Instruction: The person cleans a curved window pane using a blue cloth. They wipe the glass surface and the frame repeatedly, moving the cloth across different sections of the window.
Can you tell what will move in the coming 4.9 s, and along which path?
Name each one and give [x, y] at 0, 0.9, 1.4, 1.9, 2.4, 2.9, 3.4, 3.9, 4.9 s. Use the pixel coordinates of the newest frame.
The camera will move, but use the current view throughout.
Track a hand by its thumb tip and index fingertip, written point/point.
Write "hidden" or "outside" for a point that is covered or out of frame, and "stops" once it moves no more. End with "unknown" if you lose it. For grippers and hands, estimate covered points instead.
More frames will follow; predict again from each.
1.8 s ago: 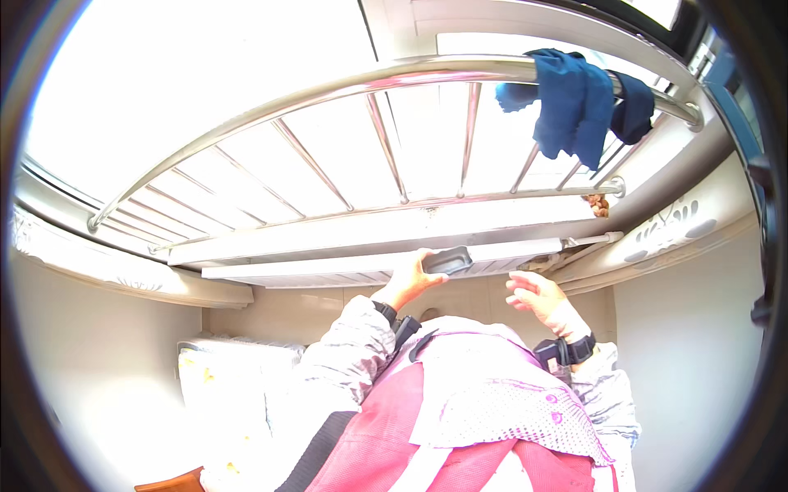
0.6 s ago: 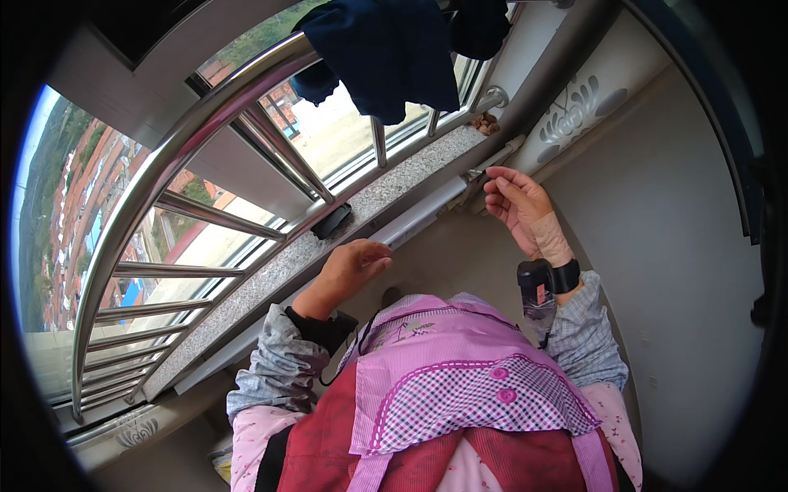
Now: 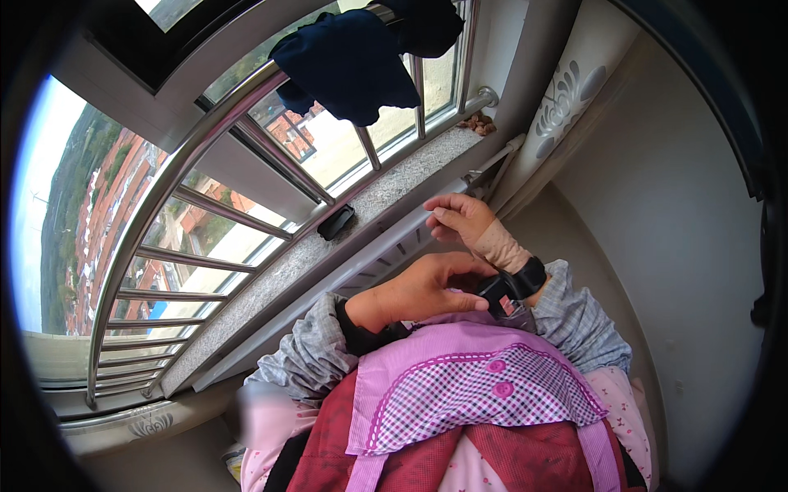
black lens cap: hidden hidden [437, 270] [441, 288] [377, 184] [408, 200] [410, 208] [410, 209] hidden
left hand: [482, 310]/[496, 276] [467, 294]/[488, 275] [441, 258]/[461, 257] [445, 317]/[470, 290] [372, 167]/[374, 166] [404, 182]/[406, 181] [405, 187]/[408, 187] [405, 188]/[408, 190] [393, 211]/[416, 220]
right hand: [435, 210]/[425, 208] [431, 225]/[419, 226] [418, 228]/[408, 232] [403, 235]/[381, 250] [416, 197]/[410, 193] [396, 273]/[380, 257] [390, 263]/[376, 261] [391, 248]/[377, 257] [392, 242]/[380, 234]

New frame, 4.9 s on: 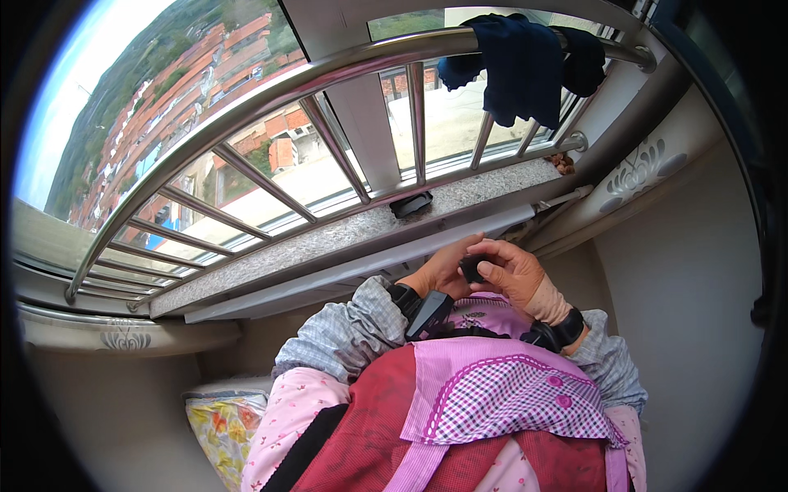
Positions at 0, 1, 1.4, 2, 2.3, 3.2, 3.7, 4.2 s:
bright blue cloth: [515, 66] [515, 66] [515, 66] [515, 66] [515, 66] [515, 66] [516, 58] [493, 61]
left hand: [478, 230]/[496, 247] [403, 203]/[405, 207] [407, 210]/[406, 206] [400, 212]/[401, 207] [425, 202]/[437, 203] [71, 410]/[103, 469] [371, 93]/[376, 73] [483, 101]/[483, 83]
right hand: [481, 265]/[467, 252] [517, 262]/[512, 259] [516, 258]/[510, 256] [523, 243]/[517, 242] [663, 167]/[643, 148] unknown

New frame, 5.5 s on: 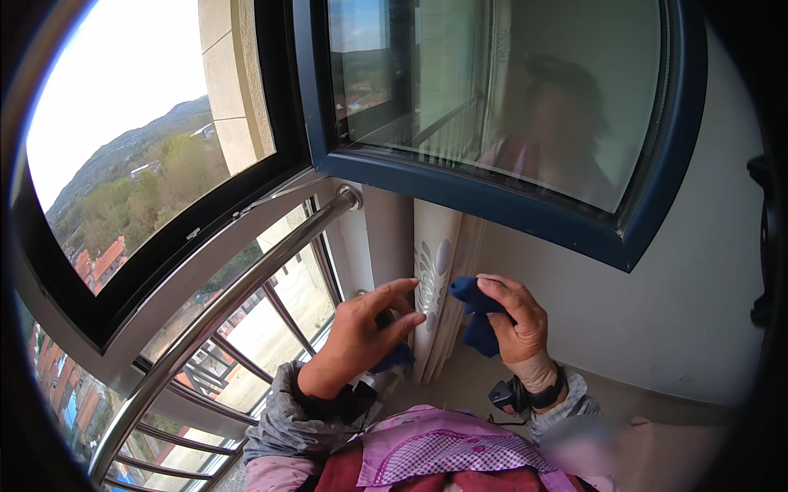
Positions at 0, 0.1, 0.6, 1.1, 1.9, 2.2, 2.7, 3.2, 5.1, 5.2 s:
bright blue cloth: [394, 354] [351, 289] [251, 243] [242, 252] [239, 262] [239, 260] stops
dark navy cloth: [478, 310] [524, 273] [457, 182] [455, 177] [322, 158] [375, 134] [343, 132] [352, 143] [529, 199] [509, 193]
left hand: [419, 322]/[415, 284] [363, 281]/[356, 258] [285, 265]/[274, 250] [286, 265]/[272, 248] [286, 261]/[277, 245] [286, 258]/[277, 245] [283, 256]/[275, 248] stops
right hand: [488, 309]/[479, 281] [539, 282]/[537, 257] [483, 223]/[458, 194] [485, 210]/[459, 187] [338, 193]/[321, 183] [387, 169]/[364, 146] [354, 134]/[338, 126] [367, 149]/[350, 129] [545, 231]/[547, 190] [523, 226]/[521, 183]

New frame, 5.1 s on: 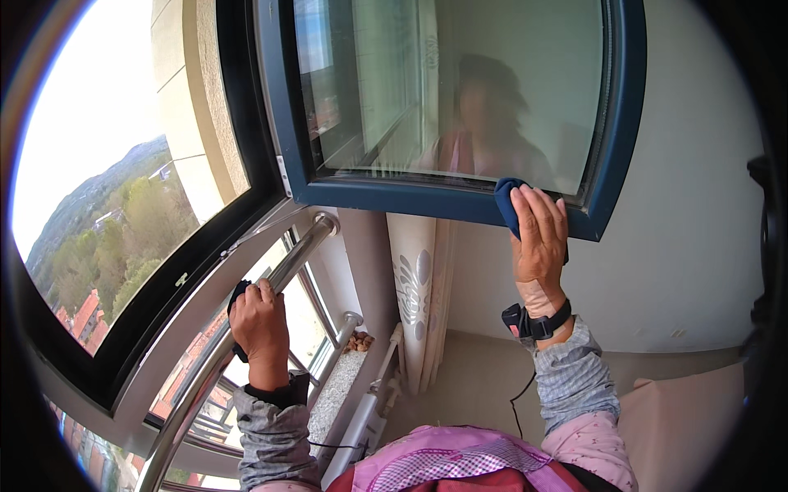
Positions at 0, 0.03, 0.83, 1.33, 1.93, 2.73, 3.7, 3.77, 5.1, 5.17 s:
bright blue cloth: [238, 298] [238, 299] [321, 293] [362, 255] [369, 253] stops
dark navy cloth: [508, 202] [490, 199] [593, 197] [600, 239] [591, 188] [618, 40] outside outside [590, 172] [592, 168]
left hand: [276, 297]/[263, 283] [277, 296]/[263, 283] [308, 268]/[311, 251] [409, 219]/[434, 184] [419, 216]/[432, 185] [421, 212]/[433, 187] [426, 208]/[436, 187] [426, 207]/[435, 186] [423, 211]/[434, 185] [421, 213]/[435, 185]
right hand: [526, 227]/[525, 192] [506, 226]/[501, 189] [597, 224]/[593, 196] [606, 258]/[601, 236] [612, 214]/[607, 186] [642, 74]/[622, 44] outside outside [601, 193]/[594, 180] [604, 188]/[599, 173]

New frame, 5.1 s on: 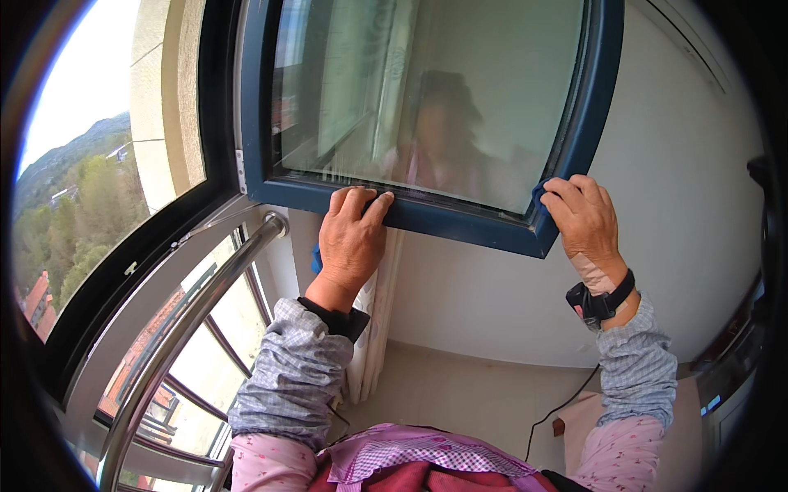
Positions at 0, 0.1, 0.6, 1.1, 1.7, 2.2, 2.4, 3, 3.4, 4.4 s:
bright blue cloth: [316, 258] [318, 260] [315, 264] [400, 351] [397, 392] [395, 387] [391, 377] [442, 322] [570, 229] [567, 228]
dark navy cloth: [542, 194] [544, 190] [420, 220] [427, 268] [364, 263] [380, 271] [354, 309] [362, 265] [290, 189] [331, 203]
left hand: [374, 219]/[388, 195] [371, 221]/[388, 194] [369, 222]/[388, 192] [418, 303]/[398, 273] [440, 341]/[413, 322] [433, 340]/[412, 315] [373, 305]/[382, 287] [346, 268]/[331, 244] [323, 207]/[314, 170] [354, 216]/[354, 189]
right hand: [551, 214]/[545, 202] [554, 210]/[550, 196] [442, 234]/[428, 218] [431, 258]/[434, 223] [388, 274]/[374, 242] [401, 282]/[391, 250] [386, 313]/[378, 290] [446, 304]/[451, 287] [586, 216]/[576, 209] [565, 228]/[580, 208]

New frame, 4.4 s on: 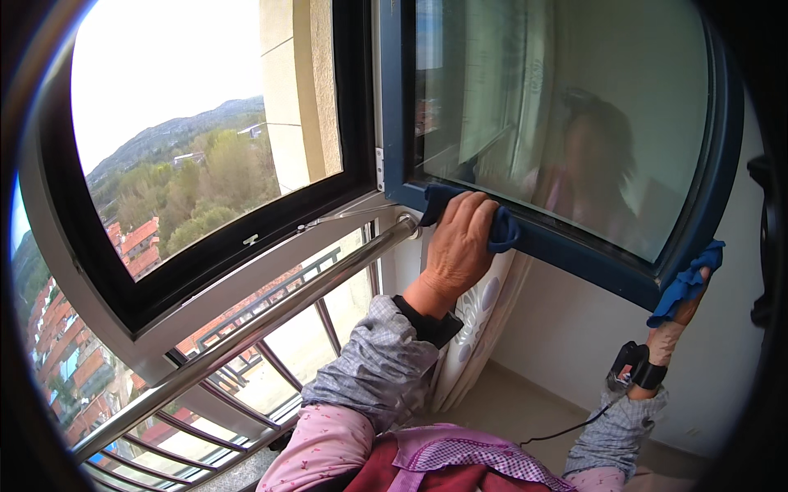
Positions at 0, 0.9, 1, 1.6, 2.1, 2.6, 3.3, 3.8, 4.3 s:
dark navy cloth: [468, 215] [514, 235] [553, 252] [485, 217] [403, 192] [385, 181] [394, 129] [389, 99] [388, 83]
left hand: [488, 232]/[492, 205] [551, 250]/[556, 224] [589, 272]/[598, 243] [520, 243]/[533, 217] [426, 212]/[425, 185] [407, 195]/[412, 170] [431, 177]/[413, 135] [415, 142]/[411, 101] [424, 120]/[412, 80]
right hand: [685, 282]/[702, 262] [701, 271]/[684, 267] [701, 273]/[685, 266] [698, 277]/[688, 263] [692, 277]/[699, 259] [694, 277]/[698, 263] [692, 278]/[696, 262] [689, 281]/[696, 268] [684, 284]/[697, 267]

